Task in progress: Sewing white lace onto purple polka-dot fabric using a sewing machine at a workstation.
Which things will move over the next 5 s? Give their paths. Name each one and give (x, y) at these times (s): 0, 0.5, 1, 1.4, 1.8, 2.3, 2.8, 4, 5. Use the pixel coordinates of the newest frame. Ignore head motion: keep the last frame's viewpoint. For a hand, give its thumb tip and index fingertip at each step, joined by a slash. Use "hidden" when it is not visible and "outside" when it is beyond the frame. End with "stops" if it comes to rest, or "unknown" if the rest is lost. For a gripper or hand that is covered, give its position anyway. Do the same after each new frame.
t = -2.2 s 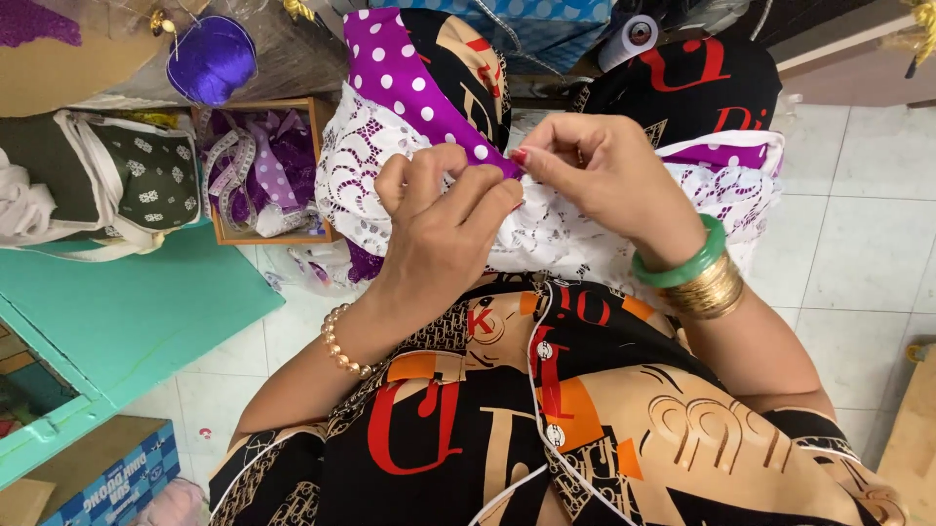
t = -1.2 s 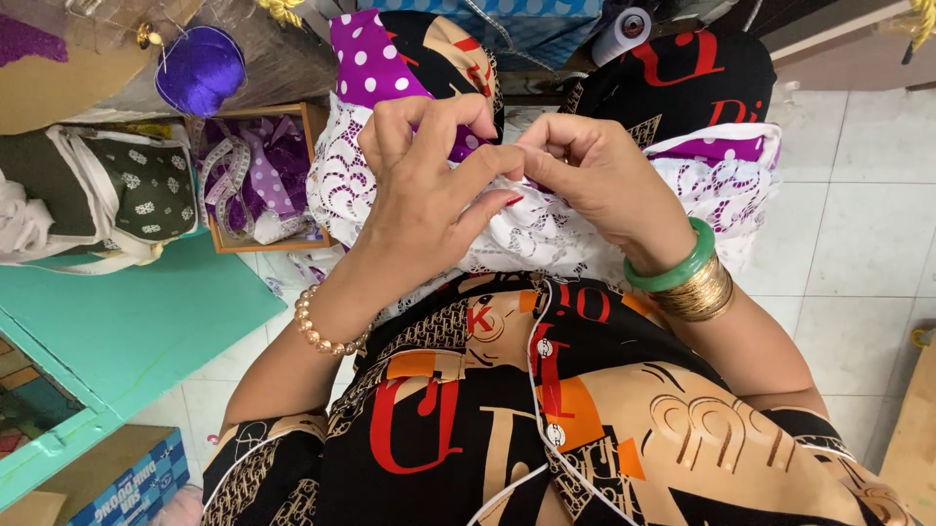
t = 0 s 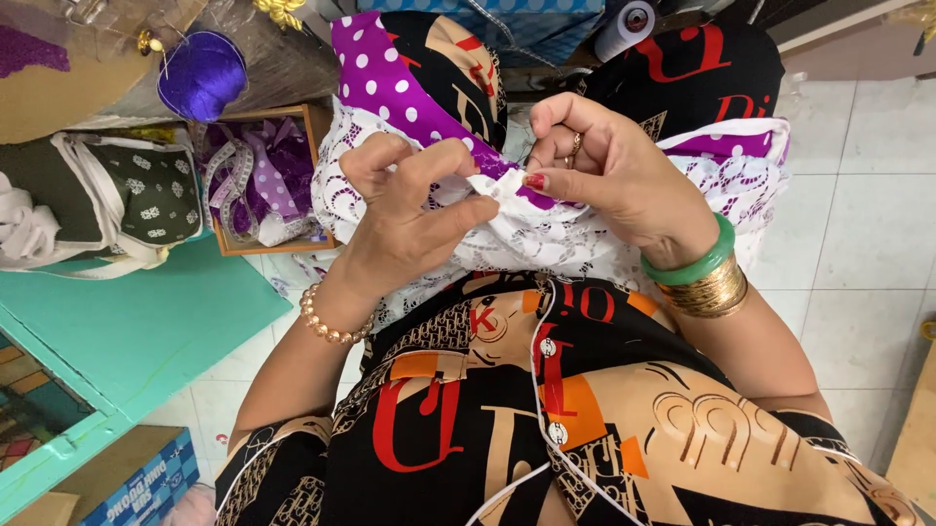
purple polka-dot garment with white lace: (526, 219) (523, 215) (521, 207) (522, 208) (520, 207) (518, 210) (522, 214) (525, 219) (509, 182)
left hand: (449, 160)/(499, 199) (513, 167)/(505, 164) (521, 152)/(526, 84) (524, 132)/(522, 45) (487, 127)/(513, 47) (510, 159)/(516, 109) (506, 159)/(499, 120) (511, 198)/(506, 169) (499, 109)/(511, 125)
right hand: (530, 179)/(534, 135) (532, 163)/(525, 133) (535, 140)/(523, 127) (559, 152)/(547, 109) (562, 152)/(554, 105) (563, 158)/(551, 116) (536, 179)/(528, 103) (539, 176)/(554, 102) (544, 95)/(540, 44)

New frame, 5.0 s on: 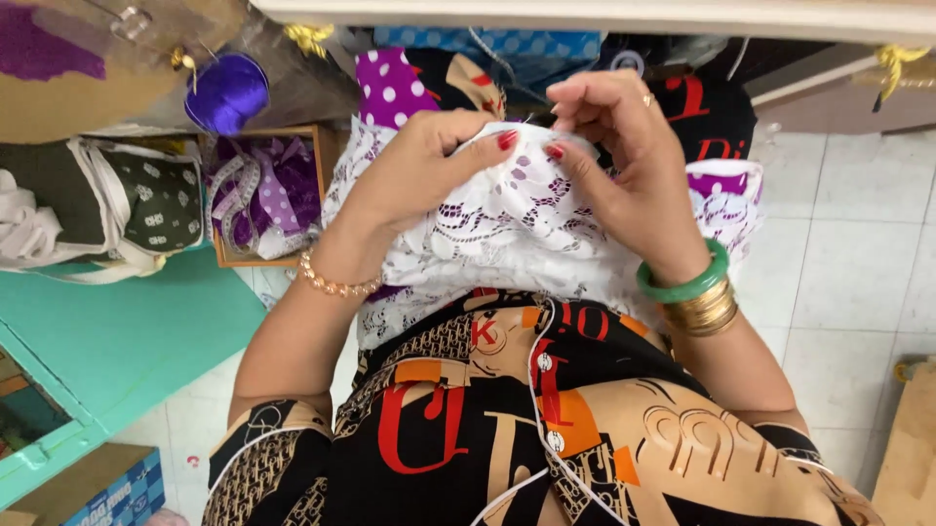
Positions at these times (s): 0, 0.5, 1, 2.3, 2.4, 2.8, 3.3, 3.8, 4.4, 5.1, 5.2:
purple polka-dot garment with white lace: (519, 212) (497, 104) outside outside outside (482, 118) (568, 237) (597, 263) (605, 239) (604, 196) (607, 196)
left hand: (512, 147)/(522, 162) outside outside outside outside (425, 118)/(417, 102) (423, 186)/(446, 161) (595, 204)/(583, 178) (635, 169)/(631, 167) (614, 155)/(601, 130) (614, 151)/(604, 136)
right hand: (554, 137)/(554, 95) (559, 12)/outside outside outside outside (555, 100)/(555, 76) (785, 277)/(814, 251) (732, 330)/(736, 320) (717, 303)/(713, 310) (702, 263)/(697, 264) (701, 261)/(698, 262)

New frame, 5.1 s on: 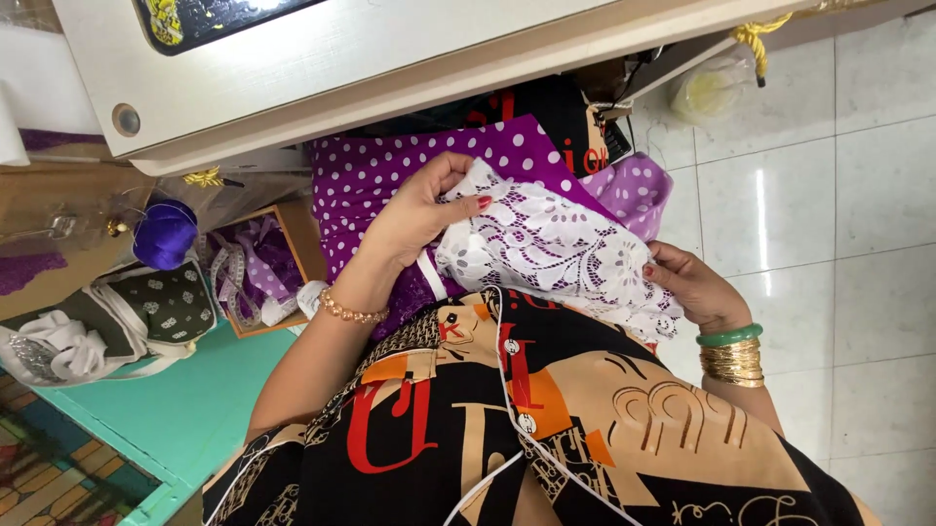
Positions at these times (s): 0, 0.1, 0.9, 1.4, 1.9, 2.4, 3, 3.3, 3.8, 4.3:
purple polka-dot garment with white lace: (512, 226) (516, 225) (527, 229) (533, 231) (542, 239) (590, 257) (560, 263) (546, 283) (502, 309) (473, 330)
left hand: (490, 201)/(480, 175) (490, 197)/(485, 179) (524, 147)/(526, 132) (527, 145)/(531, 116) (541, 148)/(532, 138) (449, 151)/(442, 140) (392, 285)/(387, 283) (385, 303)/(380, 294) (387, 335)/(380, 333) (389, 347)/(381, 346)
right hand: (639, 261)/(635, 263) (639, 259)/(636, 260) (640, 263)/(636, 266) (640, 267)/(634, 267) (641, 279)/(641, 283) (706, 276)/(719, 272) (702, 322)/(690, 339) (709, 325)/(680, 343) (699, 346)/(672, 349) (623, 353)/(633, 358)

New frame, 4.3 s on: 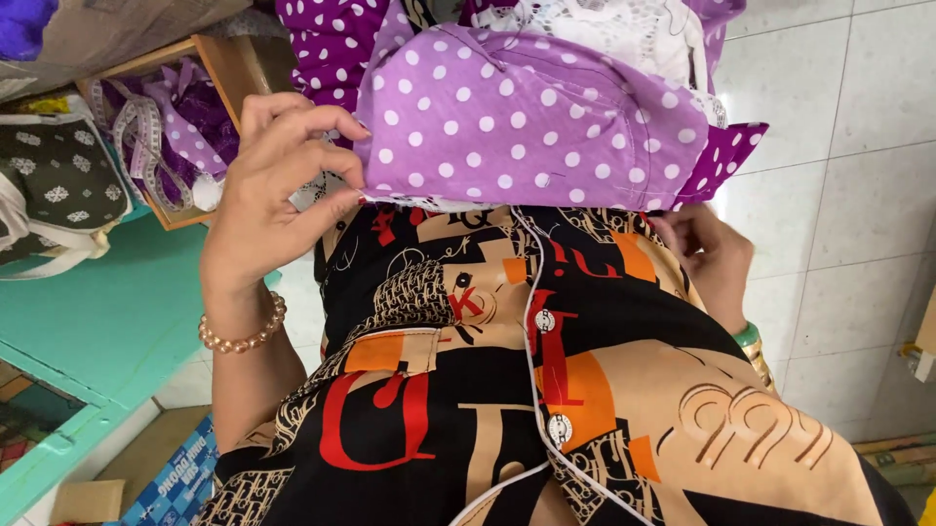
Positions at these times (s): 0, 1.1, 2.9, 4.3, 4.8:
purple polka-dot garment with white lace: (512, 110) (592, 128) (592, 128) (648, 132) (591, 126)
left hand: (367, 186)/(356, 185) (556, 140)/(572, 143) (103, 21)/(79, 37) unknown
right hand: (656, 219)/(667, 225) (636, 225)/(620, 228) (599, 203)/(664, 243) (701, 130)/(672, 97) unknown

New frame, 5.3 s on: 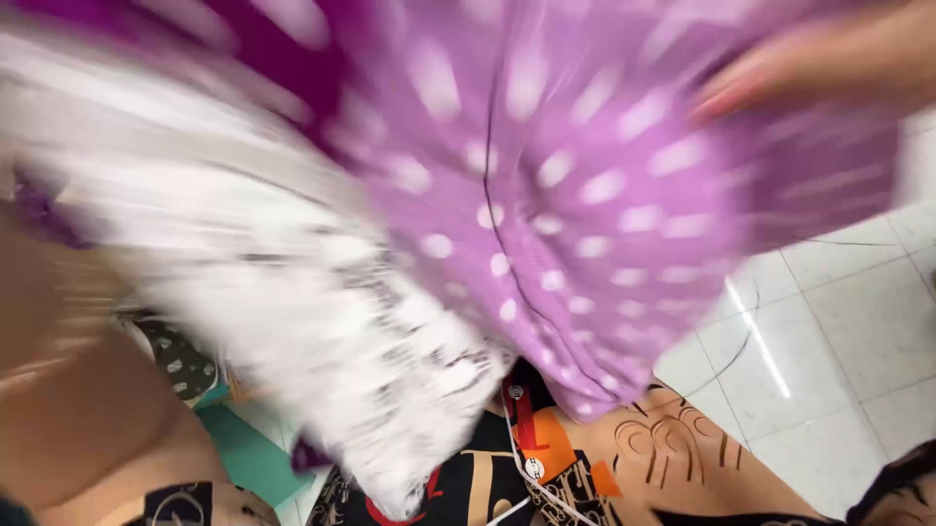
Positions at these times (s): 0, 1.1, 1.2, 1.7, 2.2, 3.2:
purple polka-dot garment with white lace: (468, 219) (463, 227) (461, 218) (454, 203) (455, 206) (459, 210)
left hand: outside (344, 170)/(334, 160) (343, 164)/(330, 156) (341, 142)/(324, 133) (339, 149)/(323, 140) (347, 154)/(350, 152)

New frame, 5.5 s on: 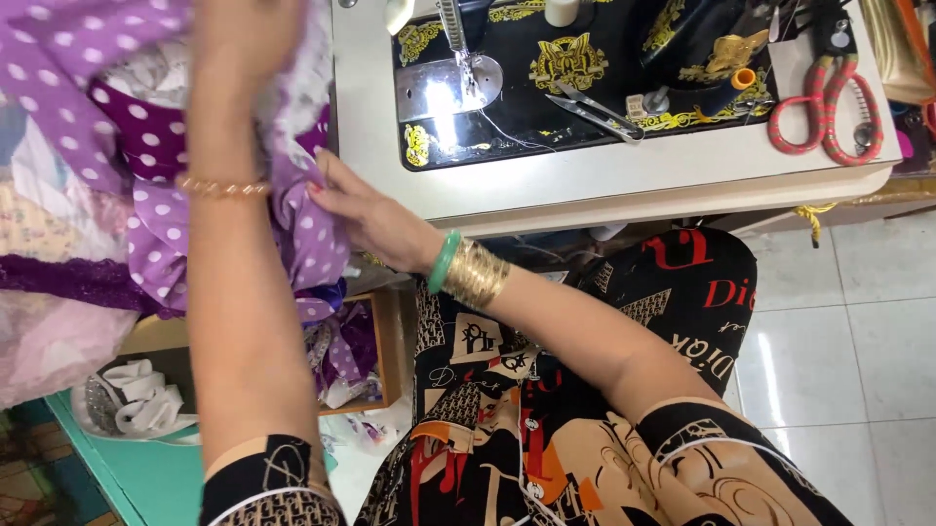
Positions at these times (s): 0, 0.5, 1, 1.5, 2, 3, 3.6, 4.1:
purple polka-dot garment with white lace: (168, 146) (259, 154) (311, 171) (290, 180) (278, 152) (326, 239) (297, 252) (333, 216)
right hand: (313, 193)/(297, 176) (453, 257)/(449, 262) (471, 240)/(470, 251) (458, 235)/(454, 250) (357, 217)/(358, 227) (536, 287)/(536, 286) (516, 284)/(512, 281) (465, 242)/(468, 228)

